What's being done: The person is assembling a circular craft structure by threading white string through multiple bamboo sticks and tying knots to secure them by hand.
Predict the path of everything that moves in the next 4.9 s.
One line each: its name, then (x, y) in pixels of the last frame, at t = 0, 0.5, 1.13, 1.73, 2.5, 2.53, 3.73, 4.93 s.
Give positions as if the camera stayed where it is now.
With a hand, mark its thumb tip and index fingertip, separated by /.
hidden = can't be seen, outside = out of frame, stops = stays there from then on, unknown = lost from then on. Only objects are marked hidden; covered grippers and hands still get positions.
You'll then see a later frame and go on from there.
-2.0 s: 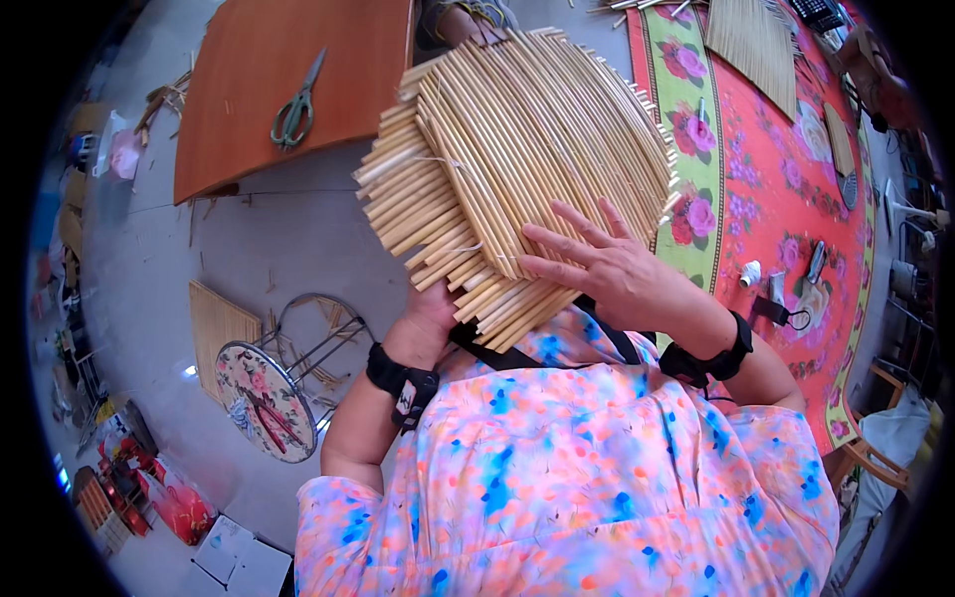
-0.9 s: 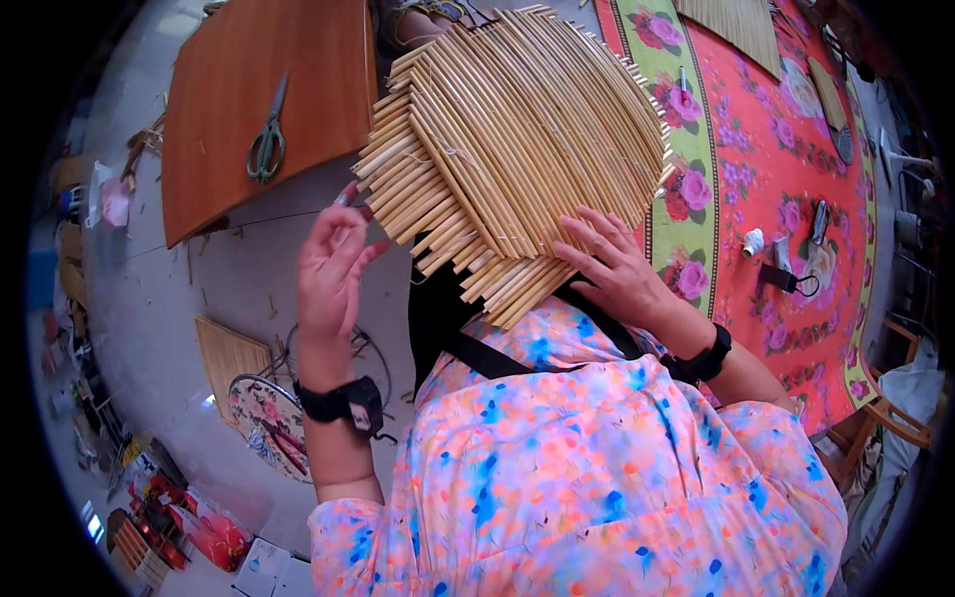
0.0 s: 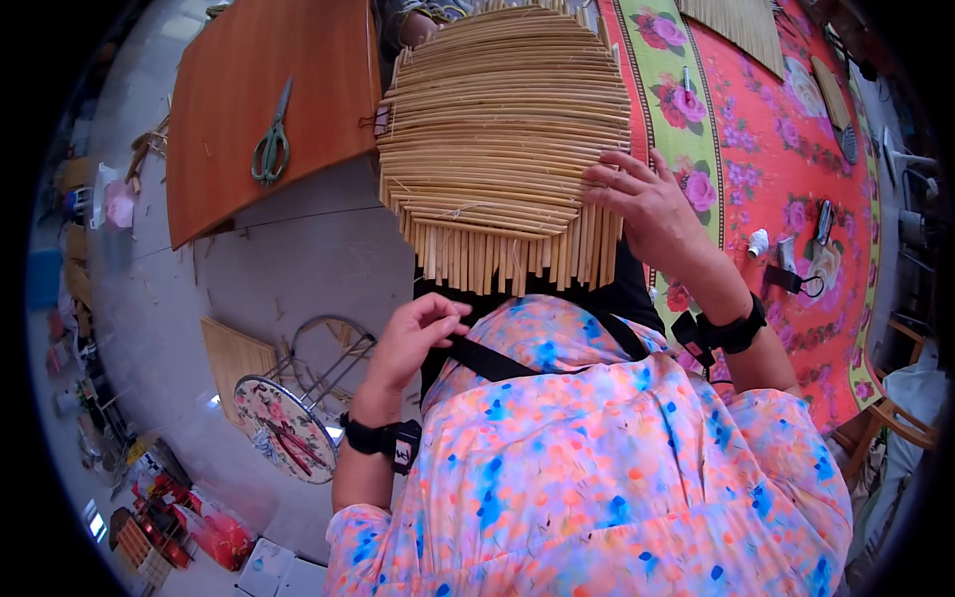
white string: hidden hidden hidden hidden hidden hidden (510, 230) (532, 245)
left hand: (452, 317)/(456, 318) (469, 238)/(468, 234) (493, 230)/(493, 224) (488, 229)/(486, 225) (492, 228)/(491, 219) stops
right hand: (628, 212)/(591, 193) (603, 212)/(589, 193) (576, 228)/(583, 193) (559, 237)/(578, 193) (558, 239)/(550, 230) (558, 239)/(550, 231) (566, 241)/(562, 232) (589, 249)/(582, 233)

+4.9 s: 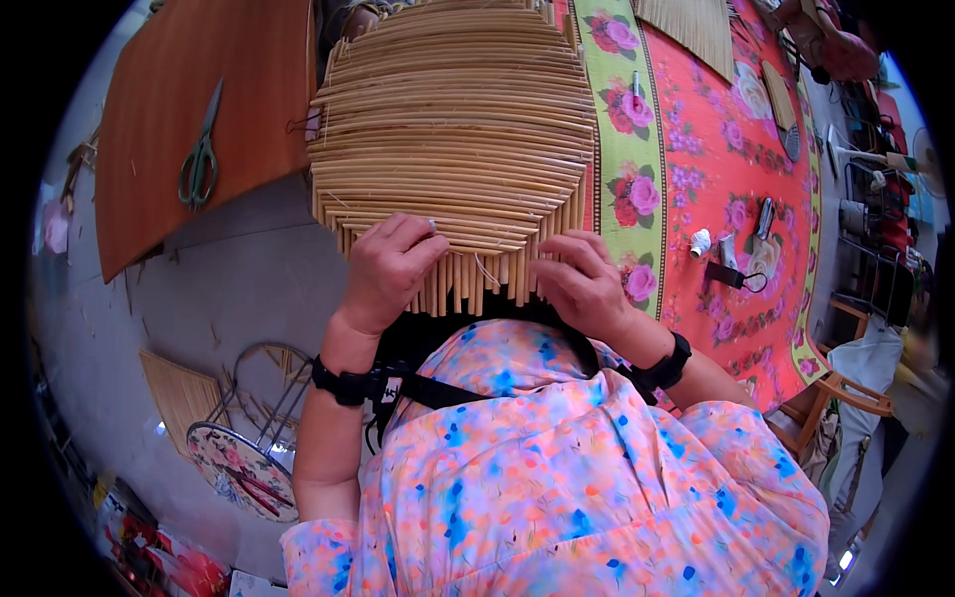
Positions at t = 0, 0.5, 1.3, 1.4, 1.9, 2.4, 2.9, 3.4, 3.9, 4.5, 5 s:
round bamboo stick panel: (452, 152) (451, 148) (472, 163) (469, 162) (463, 156) (464, 155) (462, 155) (464, 154) (455, 165) stops
white string: (486, 272) (484, 268) (528, 263) (529, 261) (526, 259) hidden hidden hidden (361, 247) (437, 303) hidden
left hand: (440, 252)/(441, 242) (442, 250)/(441, 240) (478, 259)/(477, 251) (480, 257)/(478, 249) (482, 253)/(480, 248) (480, 260)/(479, 253) (482, 257)/(481, 250) (486, 257)/(482, 250) (354, 238)/(348, 237) (426, 301)/(426, 298) (423, 299)/(421, 296)
right hand: (545, 272)/(539, 258) (535, 243)/(549, 215) (568, 234)/(560, 196) (567, 233)/(562, 199) (548, 247)/(596, 175) (535, 249)/(572, 183) (539, 255)/(568, 190) (540, 254)/(568, 193) (547, 251)/(573, 192) (550, 251)/(576, 193) (554, 256)/(558, 249)

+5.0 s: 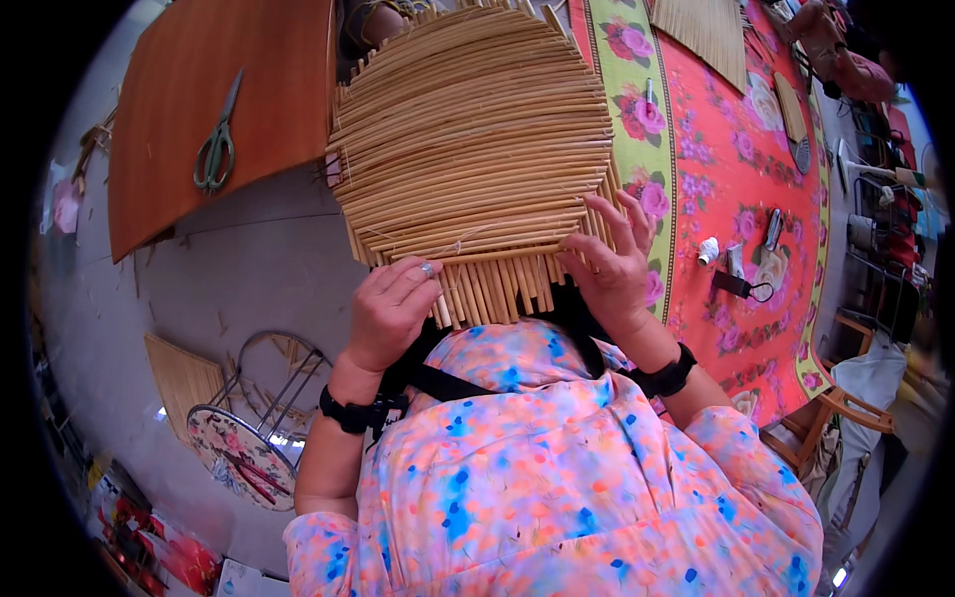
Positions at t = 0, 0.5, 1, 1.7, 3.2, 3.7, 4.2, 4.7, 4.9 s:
left hand: (434, 290)/(433, 288) (433, 292)/(433, 290) (432, 291)/(434, 287) (431, 297)/(434, 292) (456, 283)/(450, 281) (460, 288)/(454, 284) (456, 290)/(451, 286) stops
right hand: (565, 255)/(569, 247) (564, 252)/(568, 245) (563, 249)/(569, 241) (568, 255)/(572, 249) (484, 262)/(480, 256) (482, 260)/(484, 256) (481, 258)/(485, 253) (500, 253)/(494, 245) (572, 232)/(567, 217)

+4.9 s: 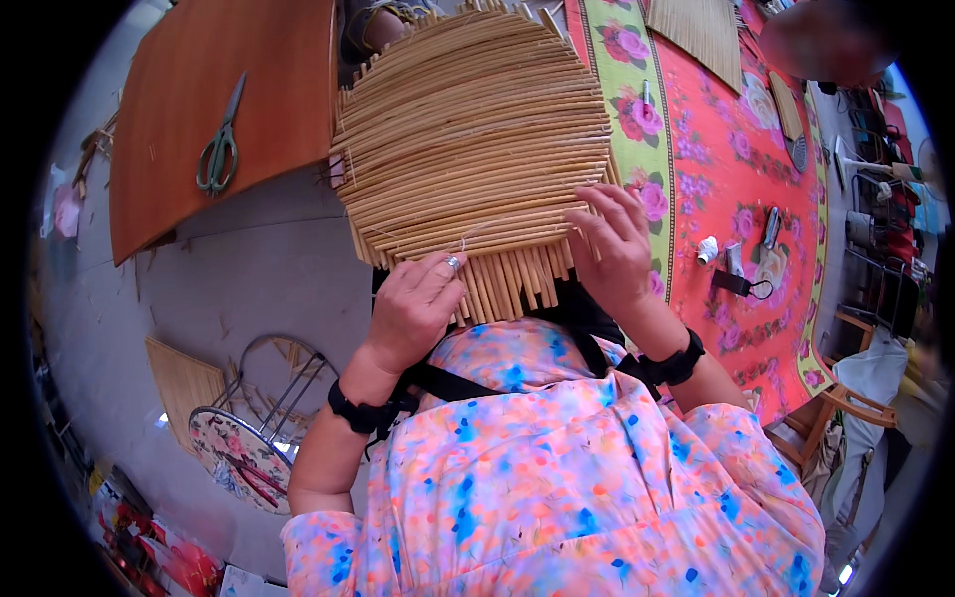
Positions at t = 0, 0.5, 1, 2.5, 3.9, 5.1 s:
white string: hidden hidden hidden (518, 248) (542, 232) (500, 269)
left hand: (454, 290)/(454, 289) (486, 291)/(483, 293) (491, 289)/(483, 287) (501, 271)/(504, 261) (523, 225)/(523, 224) (428, 323)/(409, 322)
right hand: (573, 230)/(568, 215) (593, 233)/(599, 201) (569, 235)/(616, 177) (583, 248)/(584, 214) (583, 249)/(574, 223) (574, 248)/(565, 228)

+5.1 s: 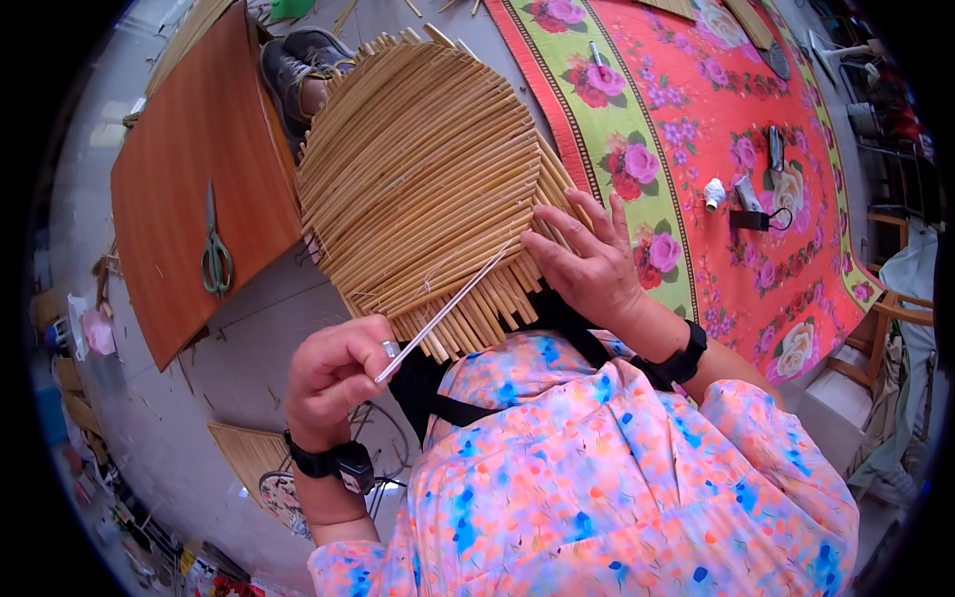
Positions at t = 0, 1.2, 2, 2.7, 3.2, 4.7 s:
white string: (442, 315) (389, 274) (373, 276) (385, 285) stops
left hand: (382, 384)/(377, 381) (496, 241)/(494, 240) (480, 244)/(479, 243) (499, 234)/(495, 232) (499, 237)/(495, 232) (497, 267)/(489, 265)
right hand: (547, 251)/(529, 235) (556, 252)/(533, 226) (548, 226)/(561, 197) (536, 255)/(540, 216) (531, 248)/(533, 224) unknown

